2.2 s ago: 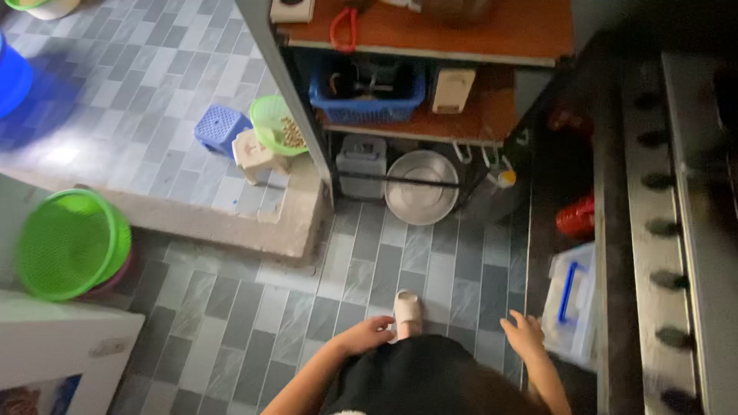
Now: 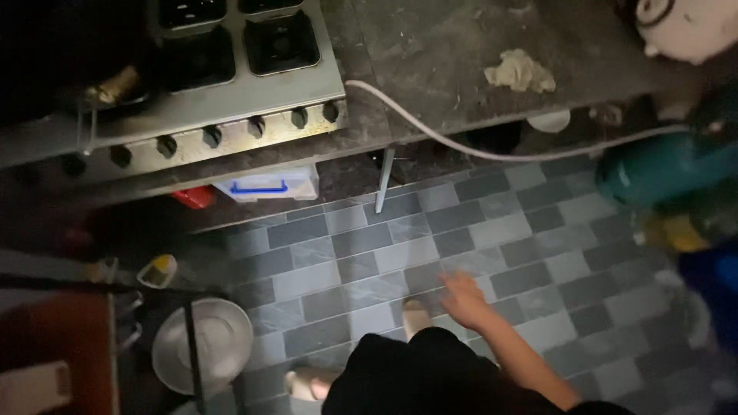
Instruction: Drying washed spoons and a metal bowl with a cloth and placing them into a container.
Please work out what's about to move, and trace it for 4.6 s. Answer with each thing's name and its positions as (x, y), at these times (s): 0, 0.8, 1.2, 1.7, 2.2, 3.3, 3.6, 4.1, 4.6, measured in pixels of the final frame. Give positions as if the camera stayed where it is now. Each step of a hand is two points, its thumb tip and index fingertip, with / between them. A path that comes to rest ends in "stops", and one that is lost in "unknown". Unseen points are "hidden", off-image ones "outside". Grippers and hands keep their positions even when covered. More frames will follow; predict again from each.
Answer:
white cloth: hidden outside outside outside outside (315, 331) (290, 339) (318, 286) (308, 270)
right hand: (442, 300)/(439, 273) (413, 255)/(394, 236) (435, 237)/(427, 232) (417, 238)/(410, 225) (425, 243)/(421, 233) (333, 296)/(324, 303) (325, 292)/(321, 311) (323, 256)/(293, 281) (324, 262)/(295, 288)

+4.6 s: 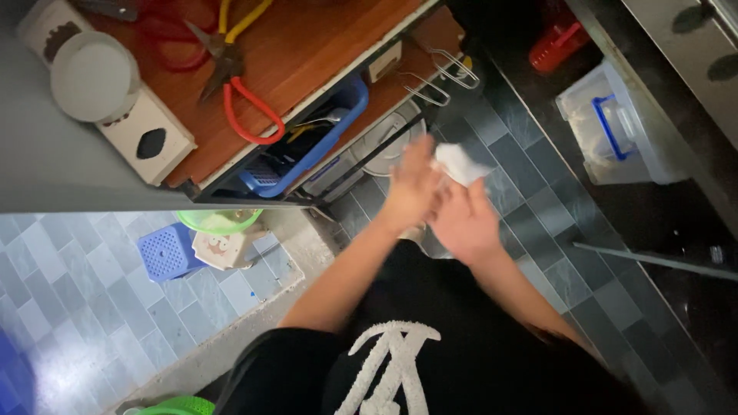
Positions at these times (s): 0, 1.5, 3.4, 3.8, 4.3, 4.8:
white cloth: (459, 165) (526, 245) outside outside outside outside
blue plastic basket: (307, 138) (303, 153) hidden outside outside outside
left hand: (439, 175)/(428, 146) (318, 179)/(303, 164) unknown
right hand: (484, 178)/(440, 162) (530, 228)/(524, 217) outside outside outside outside

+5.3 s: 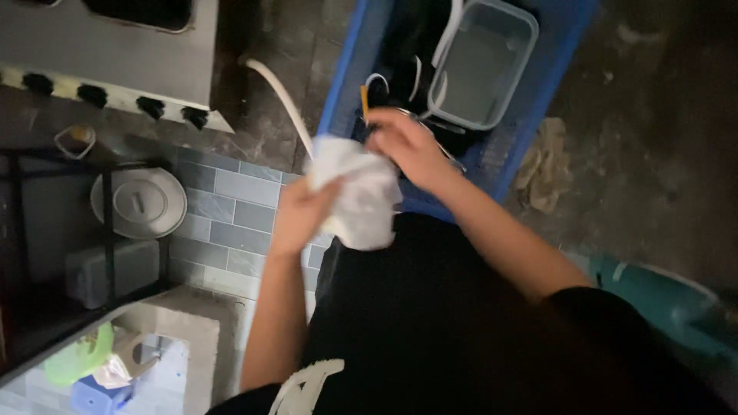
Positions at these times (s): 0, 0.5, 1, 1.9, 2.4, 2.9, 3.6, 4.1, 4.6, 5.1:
white cloth: (357, 190) (283, 180) (417, 135) (379, 133) (348, 107) (351, 70) (389, 105) (437, 201) (398, 136) (395, 144)
black spoon: hidden (388, 111) (389, 111) (390, 113) (390, 117) (389, 135) (405, 165) (405, 150) (405, 136) (377, 114)
left hand: (337, 188)/(342, 183) (282, 204)/(293, 185) (419, 227)/(439, 170) (360, 98)/(370, 103) (299, 107)/(351, 88) (358, 129)/(359, 95) (376, 118)/(380, 106) (421, 202)/(436, 188) (404, 158)/(406, 151) (401, 153)/(401, 137)
right hand: (381, 142)/(372, 119) (395, 105)/(394, 95) (442, 114)/(443, 106) (401, 173)/(389, 172) (403, 174)/(391, 183) (398, 181)/(390, 196) (411, 193)/(410, 204) (468, 204)/(463, 196) (421, 181)/(420, 160) (410, 185)/(409, 162)

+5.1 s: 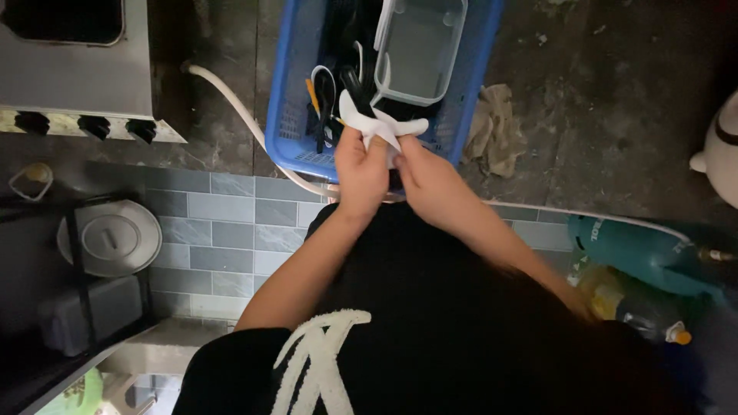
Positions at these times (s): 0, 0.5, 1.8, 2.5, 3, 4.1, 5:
white cloth: (378, 124) (267, 101) (425, 133) (380, 65) (427, 110) (351, 200) (266, 405)
black spoon: (357, 95) (406, 164) hidden (401, 131) hidden hidden (310, 398)
left hand: (385, 133)/(383, 117) (230, 90)/(254, 81) (424, 180)/(442, 156) (395, 94)/(401, 102) (421, 152)/(425, 124) (326, 204)/(315, 200) outside/(263, 398)
right hand: (398, 162)/(394, 140) (413, 171)/(405, 169) (448, 101)/(414, 85) (412, 137)/(397, 131) (424, 142)/(411, 142) (404, 226)/(400, 234) (313, 399)/(316, 398)

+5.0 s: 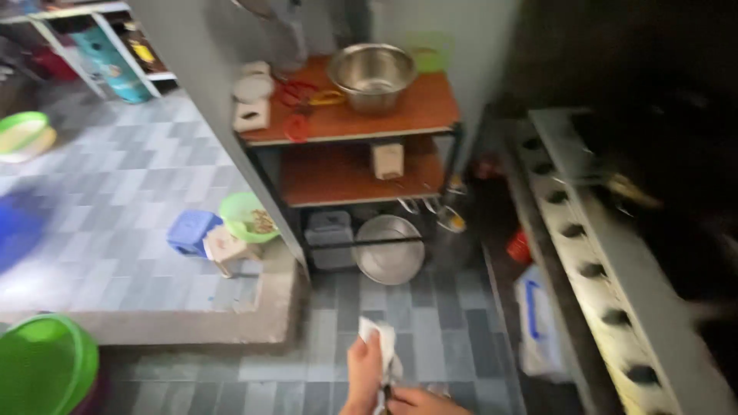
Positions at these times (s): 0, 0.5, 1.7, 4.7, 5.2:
white cloth: (379, 344) (318, 277) outside outside outside
stainless steel bowl: (372, 77) (372, 77) outside outside outside
black spoon: (387, 392) (341, 295) (450, 403) outside outside
left hand: (372, 332)/(384, 340) (316, 271)/(323, 269) outside outside outside
right hand: (395, 399)/(387, 399) (426, 127)/(433, 134) outside unknown

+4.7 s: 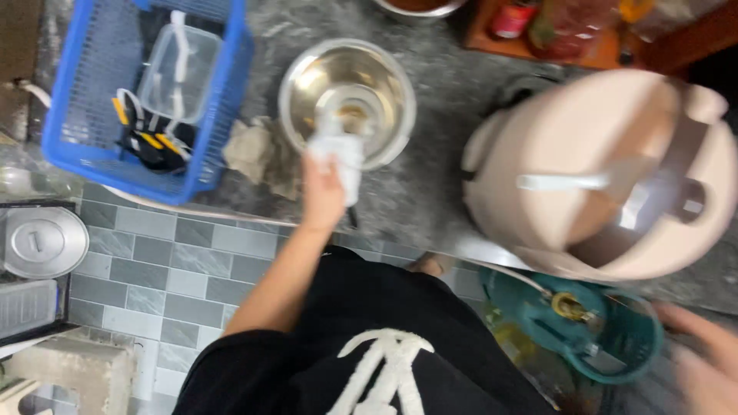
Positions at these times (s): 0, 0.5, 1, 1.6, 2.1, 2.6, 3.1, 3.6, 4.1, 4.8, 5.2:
white cloth: (338, 159) (272, 196) (294, 251) (253, 205) (235, 195) (276, 197) (244, 194) (36, 227) outside (10, 212) (36, 206)
black spoon: (351, 212) (281, 235) (281, 230) (220, 172) (223, 180) (274, 177) (294, 223) (308, 133) (252, 130) stops
black spoon: hidden hidden hidden hidden hidden hidden hidden hidden hidden (211, 179) (158, 185)
left hand: (331, 157)/(325, 143) (261, 191)/(271, 187) (293, 243)/(298, 232) (246, 199)/(255, 199) (234, 199)/(241, 189) (276, 197)/(282, 189) (208, 168)/(222, 159) outside/(2, 212) outside outside/(1, 197) outside/(36, 191)
right hand: (682, 287)/(645, 262) (279, 244)/(286, 215) (287, 228)/(261, 222) (263, 213)/(263, 200) (256, 226)/(264, 223) (300, 220)/(296, 216) (295, 217)/(297, 234) (314, 151)/(335, 138) (251, 201)/(256, 194) (205, 171)/(214, 172) (154, 192)/(162, 196)

